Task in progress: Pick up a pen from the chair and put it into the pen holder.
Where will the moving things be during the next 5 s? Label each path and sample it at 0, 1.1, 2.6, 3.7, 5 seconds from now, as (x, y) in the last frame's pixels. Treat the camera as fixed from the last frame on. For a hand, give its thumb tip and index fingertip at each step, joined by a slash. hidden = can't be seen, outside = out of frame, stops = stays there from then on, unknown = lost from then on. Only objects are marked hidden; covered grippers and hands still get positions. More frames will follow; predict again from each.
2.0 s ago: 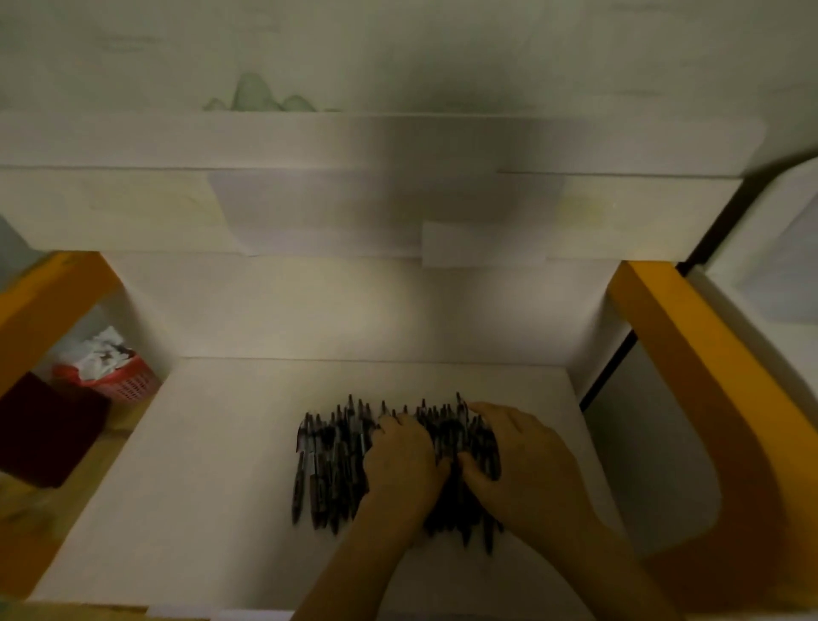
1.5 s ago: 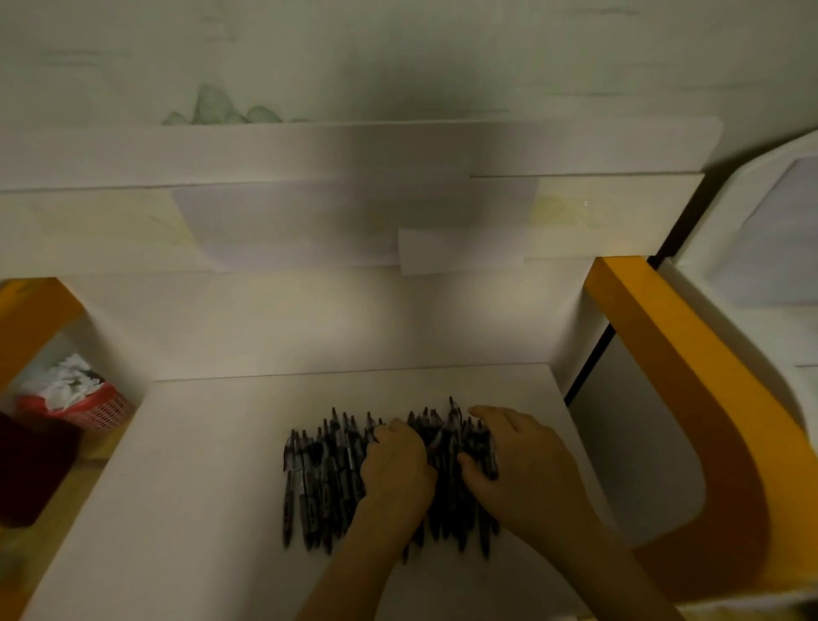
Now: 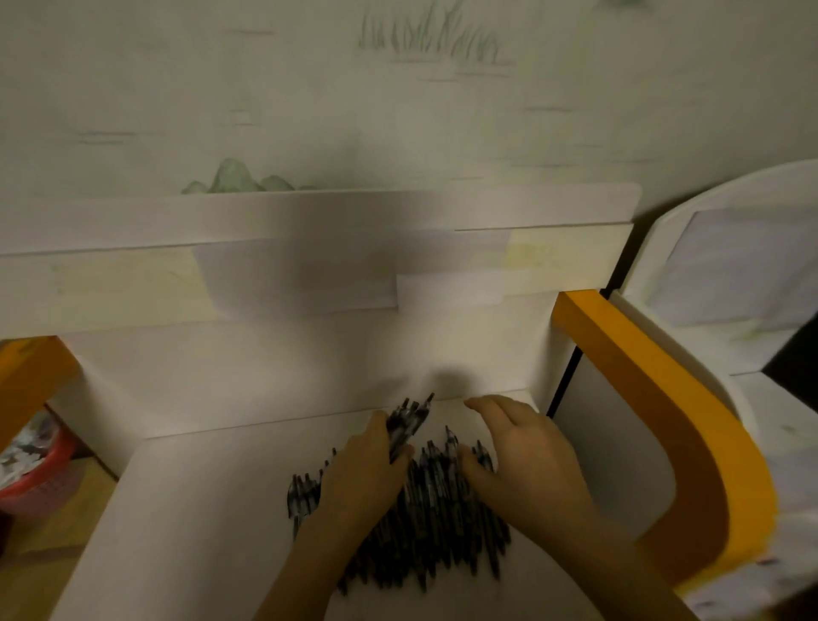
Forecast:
bunch of black pens: (404, 426) outside outside outside outside
left hand: (413, 438)/(398, 427) outside outside outside outside
right hand: (459, 446)/(467, 400) outside outside outside outside

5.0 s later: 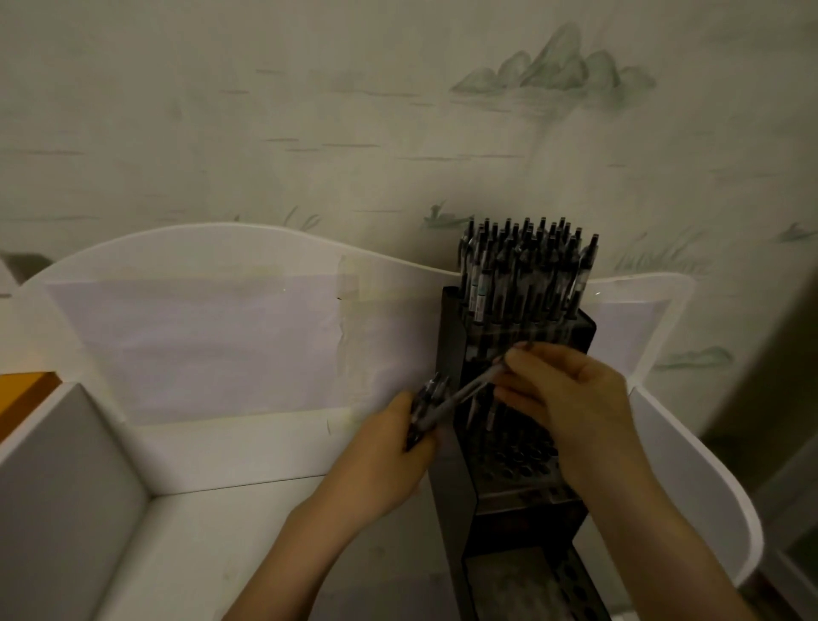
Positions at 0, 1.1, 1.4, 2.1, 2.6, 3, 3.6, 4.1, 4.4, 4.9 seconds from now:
bunch of black pens: (426, 406) (425, 397) (434, 399) (451, 410) (446, 395) (458, 389) (473, 398) (459, 390) (448, 395) (452, 397)
black pen: (470, 388) (482, 412) (483, 418) hidden hidden hidden hidden hidden hidden hidden
black pen: hidden hidden hidden (537, 368) (512, 400) (499, 396) hidden hidden hidden hidden
black pen: hidden hidden hidden hidden hidden hidden hidden (558, 372) (540, 393) (519, 419)
left hand: (441, 422)/(435, 419) (440, 413)/(428, 414) (449, 416)/(442, 419) (472, 429)/(458, 427) (449, 416)/(458, 418) (458, 406)/(475, 406) (479, 416)/(487, 434) (460, 407)/(476, 418) (459, 400)/(475, 405) (465, 408)/(472, 425)
right hand: (508, 356)/(507, 348) (477, 396)/(484, 382) (483, 393)/(498, 371) (569, 344)/(568, 339) (514, 388)/(517, 371) (497, 380)/(508, 368) (497, 404)/(501, 384) (587, 345)/(585, 335) (545, 370)/(545, 356) (513, 409)/(523, 385)

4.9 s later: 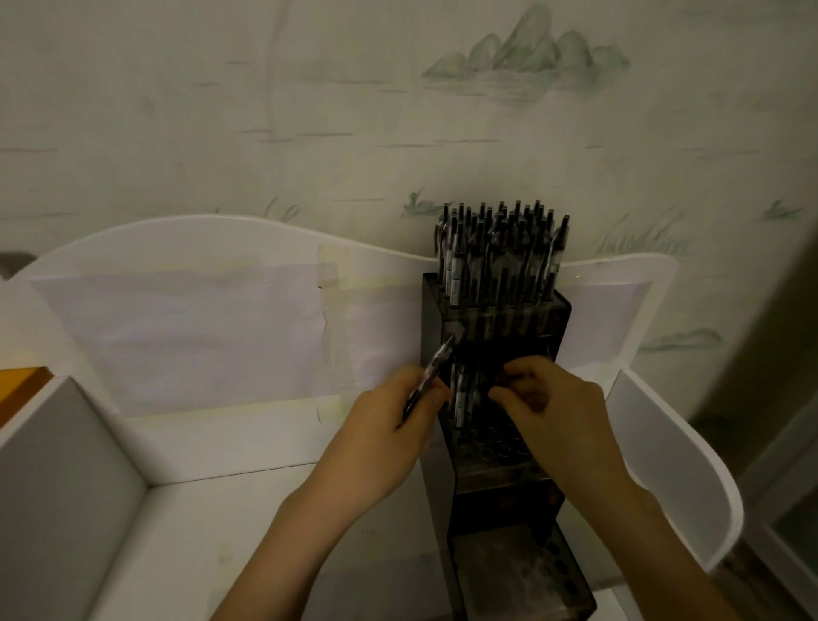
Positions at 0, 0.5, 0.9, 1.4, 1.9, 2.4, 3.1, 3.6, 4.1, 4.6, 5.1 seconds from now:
black pen: hidden (482, 378) (549, 360) (522, 390) hidden hidden hidden hidden hidden hidden hidden
left hand: (438, 389)/(446, 406) (482, 405)/(479, 420) (440, 387)/(434, 343) (444, 401)/(432, 346) (446, 402)/(439, 349) (239, 530)/(200, 459) unknown
right hand: (490, 390)/(500, 366) (503, 364)/(497, 357) (568, 337)/(561, 320) (528, 378)/(519, 366) (510, 386)/(519, 338) (250, 534)/(247, 435) unknown

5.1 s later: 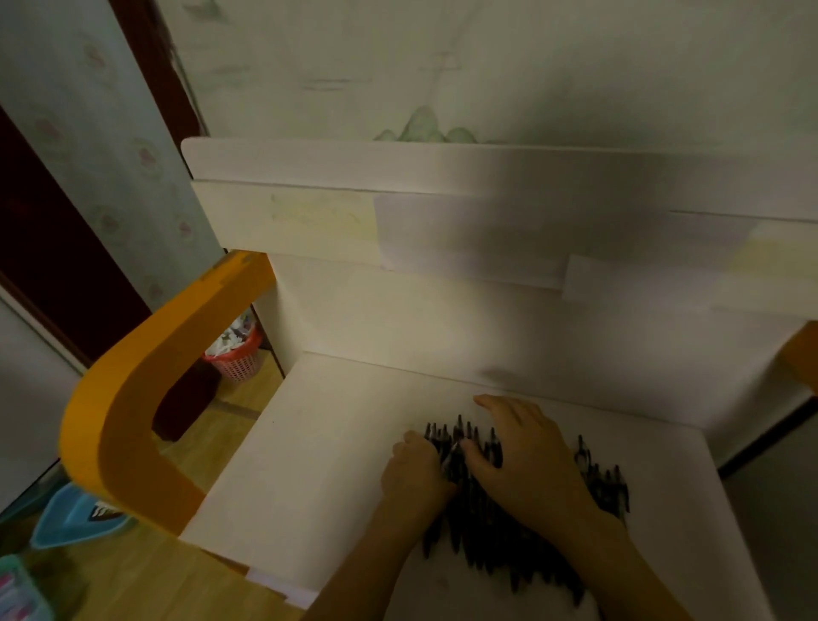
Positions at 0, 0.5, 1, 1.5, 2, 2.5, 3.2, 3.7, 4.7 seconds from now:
bunch of black pens: (435, 446) (439, 449) (419, 418) (477, 392) outside hidden hidden hidden hidden
left hand: (460, 473)/(419, 446) (452, 465)/(434, 469) (422, 436)/(402, 422) (501, 416)/(496, 403) outside unknown
right hand: (464, 437)/(476, 391) (473, 438)/(486, 397) (476, 439)/(500, 379) (570, 497)/(610, 417) unknown

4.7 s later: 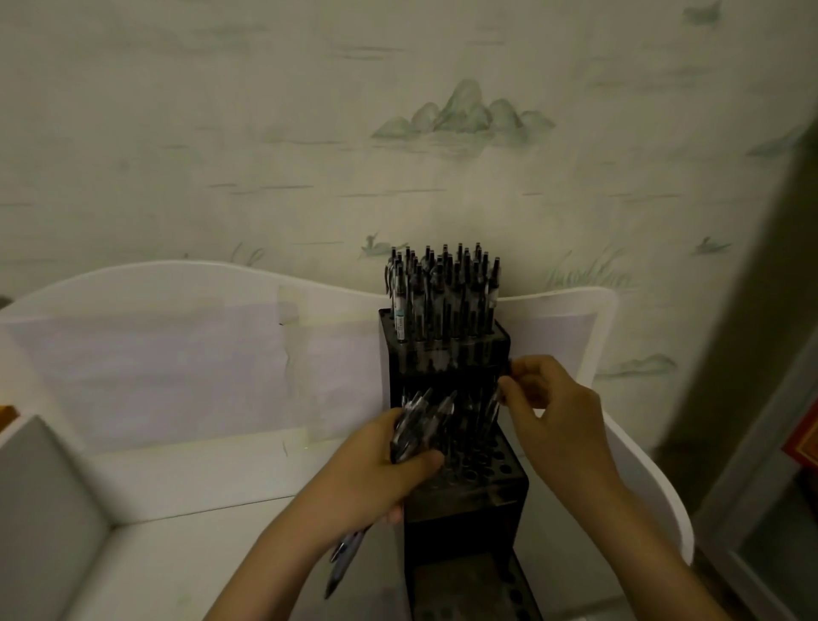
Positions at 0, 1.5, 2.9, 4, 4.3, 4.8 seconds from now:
bunch of black pens: (415, 429) (420, 423) (390, 426) (343, 441) stops
black pen: hidden (454, 405) (492, 421) hidden hidden hidden
black pen: hidden hidden hidden (420, 404) (412, 421) (407, 422)
left hand: (441, 448)/(433, 434) (457, 444)/(451, 422) (417, 443)/(393, 453) (371, 452)/(353, 461) stops
right hand: (501, 379)/(504, 372) (456, 408)/(450, 405) (492, 408)/(504, 394) (451, 373)/(446, 360) (425, 401)/(423, 383) (411, 400)/(414, 387)

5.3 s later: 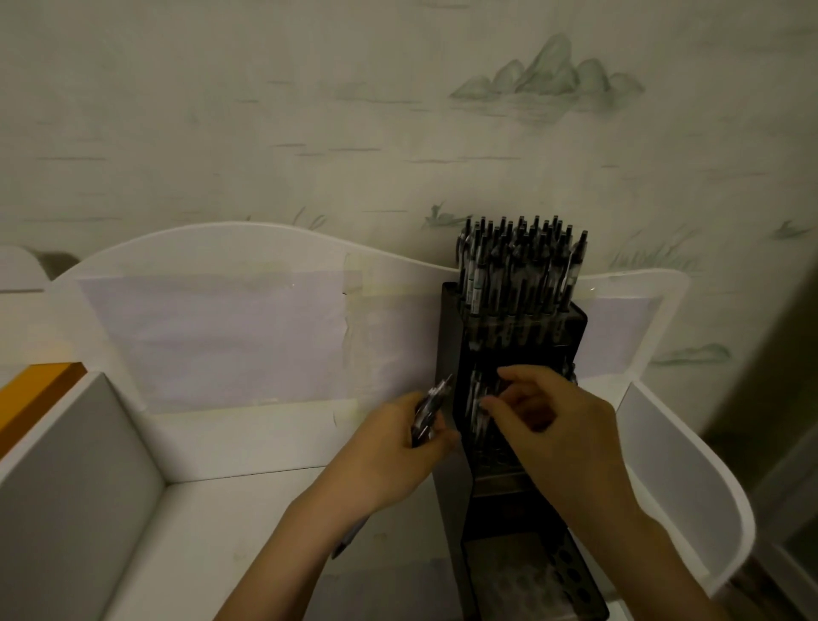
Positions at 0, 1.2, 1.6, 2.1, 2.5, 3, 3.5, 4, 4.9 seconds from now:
bunch of black pens: (428, 414) (434, 423) (434, 422) (439, 424) (465, 433) (453, 433) (456, 429) (456, 430) hidden
black pen: hidden (519, 388) (509, 397) (504, 421) hidden hidden hidden hidden hidden
black pen: hidden hidden hidden hidden (484, 414) (579, 369) (534, 394) (528, 416) hidden
left hand: (457, 427)/(439, 436) (456, 428)/(449, 442) (450, 429)/(447, 444) (457, 430)/(454, 447) (491, 439)/(495, 444) (456, 435)/(482, 437) (467, 435)/(495, 414) (478, 437)/(486, 409) (485, 430)/(477, 401)
right hand: (487, 401)/(496, 371) (523, 382)/(522, 370) (507, 389)/(512, 383) (504, 411)/(515, 398) (483, 423)/(478, 411) (607, 341)/(599, 320) (540, 376)/(535, 353) (527, 408)/(532, 385) (601, 358)/(603, 355)

